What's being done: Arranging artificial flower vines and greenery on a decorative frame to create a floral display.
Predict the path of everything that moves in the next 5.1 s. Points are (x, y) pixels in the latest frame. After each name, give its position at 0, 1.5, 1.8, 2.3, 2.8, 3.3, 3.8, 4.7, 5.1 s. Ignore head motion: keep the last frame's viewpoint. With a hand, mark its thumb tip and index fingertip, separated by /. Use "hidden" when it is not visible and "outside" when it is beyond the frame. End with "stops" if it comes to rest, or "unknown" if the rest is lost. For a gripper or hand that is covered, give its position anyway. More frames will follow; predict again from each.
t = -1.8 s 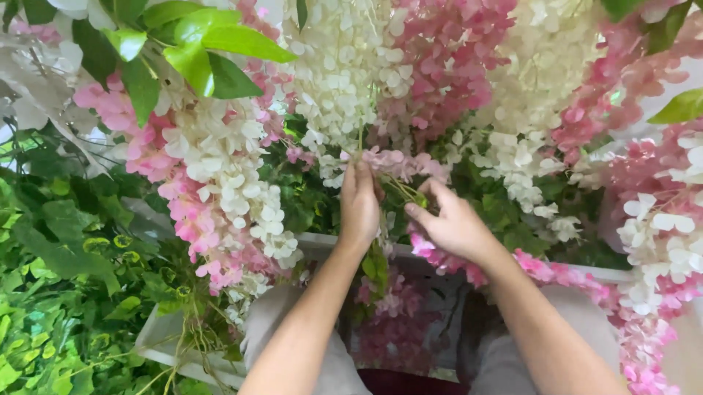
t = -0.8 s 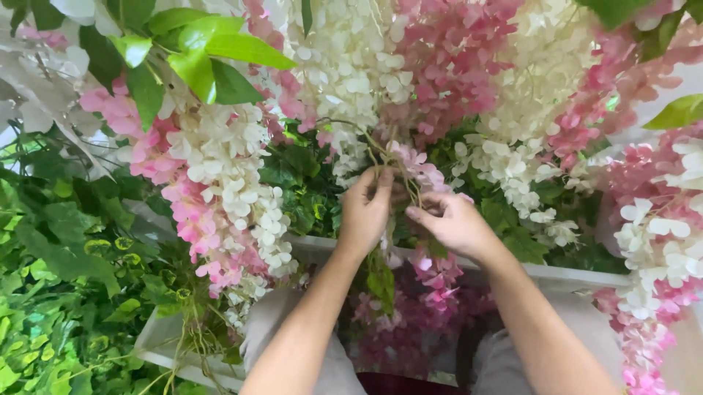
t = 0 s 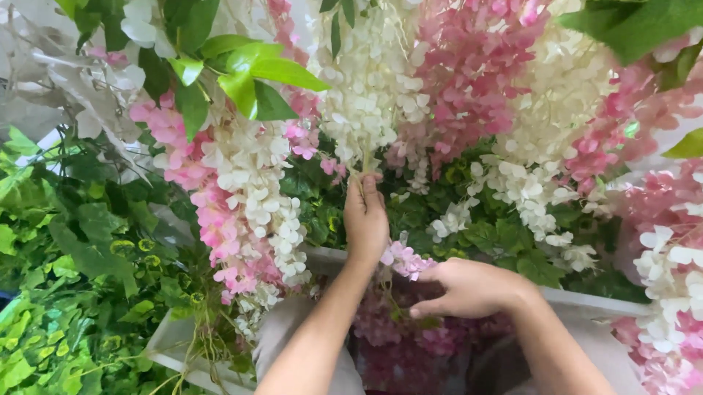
bunch of pink artificial wisteria vines: (398, 291) (415, 310) (396, 307) (403, 306) (409, 313) (421, 314) (440, 315) (462, 314) (460, 312)
left hand: (368, 180)/(383, 181) (365, 183)/(378, 180) (372, 182)/(393, 180) (386, 182)/(398, 183) (386, 167)/(403, 186) (387, 163)/(401, 171) (434, 203)/(422, 208) (416, 196)/(394, 232) (415, 193)/(392, 225)
right hand: (411, 314)/(427, 302) (406, 222)/(405, 199) (402, 229)/(402, 204) (401, 228)/(396, 211) (397, 228)/(391, 225) (401, 224)/(394, 218) (405, 237)/(405, 240) (419, 224)/(424, 247) (417, 222)/(431, 252)

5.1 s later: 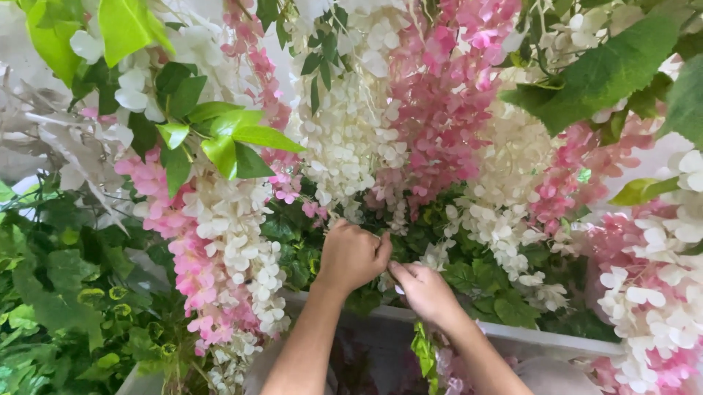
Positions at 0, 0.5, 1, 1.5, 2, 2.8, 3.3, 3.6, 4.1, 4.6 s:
bunch of pink artificial wisteria vines: (434, 353) (443, 349) (432, 351) (408, 346) (399, 343) (422, 336) (419, 339) (453, 349) outside outside
left hand: (387, 235)/(367, 266) (389, 231)/(364, 268) (398, 236)/(373, 260) (406, 243)/(407, 258) (402, 238)/(409, 254) (372, 223)/(372, 246) (385, 229)/(380, 244) (479, 277)/(475, 258) (684, 299)/(659, 260) outside
right hand: (391, 262)/(405, 293) (396, 256)/(415, 287) (406, 256)/(413, 288) (420, 250)/(417, 279) (425, 249)/(420, 278) (427, 235)/(412, 257) (429, 236)/(417, 259) (468, 229)/(448, 260) (695, 252)/(644, 235) outside

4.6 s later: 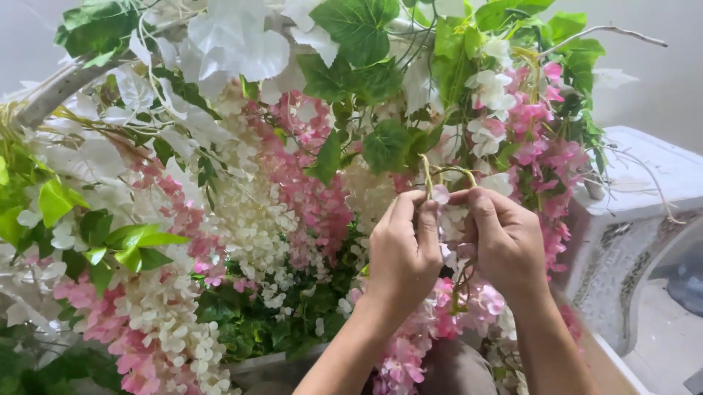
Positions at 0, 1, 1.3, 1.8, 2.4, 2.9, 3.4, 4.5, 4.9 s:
bunch of pink artificial wisteria vines: (434, 313) (432, 235) (437, 222) (417, 201) (415, 196) (416, 196) (413, 194) (403, 190) (408, 187)
left hand: (432, 206)/(434, 198) outside outside outside outside outside outside outside outside
right hand: (477, 194)/(452, 201) outside outside outside outside outside/(442, 13) (453, 21)/(439, 34) outside outside

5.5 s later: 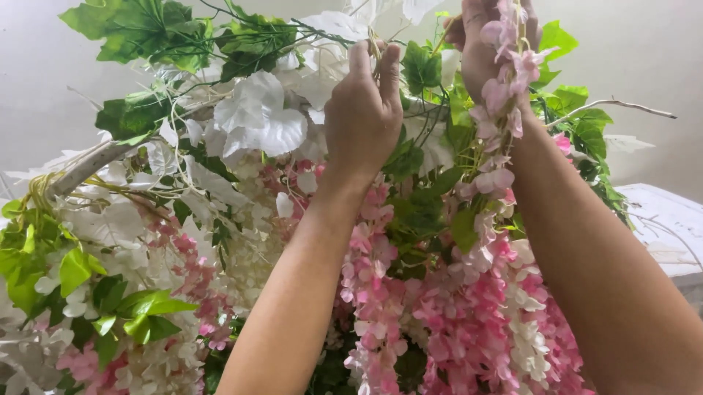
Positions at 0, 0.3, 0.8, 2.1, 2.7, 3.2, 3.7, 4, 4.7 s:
bunch of pink artificial wisteria vines: (426, 269) (427, 264) (424, 266) (452, 276) (455, 275) (459, 279) (470, 291) (486, 298) (469, 267)
left hand: (393, 57)/(386, 59) (393, 62)/(388, 75) (451, 90)/(430, 76) (406, 50)/(383, 41) (416, 45)/(402, 29) (440, 77)/(417, 97) (455, 69)/(418, 81) (485, 177)/(459, 133) (462, 256)/(414, 220)
right hand: outside (451, 15)/outside (438, 75)/(441, 95) (481, 87)/(459, 68) (485, 98)/(474, 125) (472, 123)/(460, 105) (475, 159)/(489, 119) (501, 191)/(501, 154) (471, 268)/(452, 259)

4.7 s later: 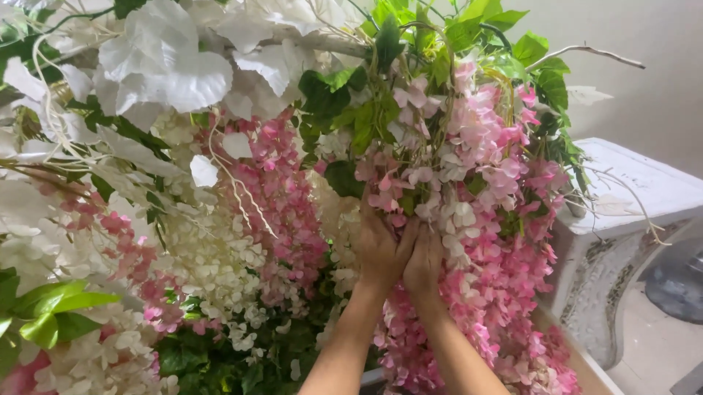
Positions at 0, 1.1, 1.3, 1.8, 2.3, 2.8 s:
bunch of pink artificial wisteria vines: (423, 225) (400, 241) (414, 246) (417, 244) (414, 235) (415, 244)
left hand: (416, 214)/(367, 178) (395, 305)/(383, 294) (405, 318)/(388, 299) (442, 298)/(390, 275) (432, 281)/(396, 253) (443, 284)/(408, 255)
right hand: (426, 226)/(408, 218) (388, 296)/(386, 284) (419, 306)/(425, 298) (427, 333)/(435, 323) (484, 281)/(499, 271) (434, 302)/(440, 289)

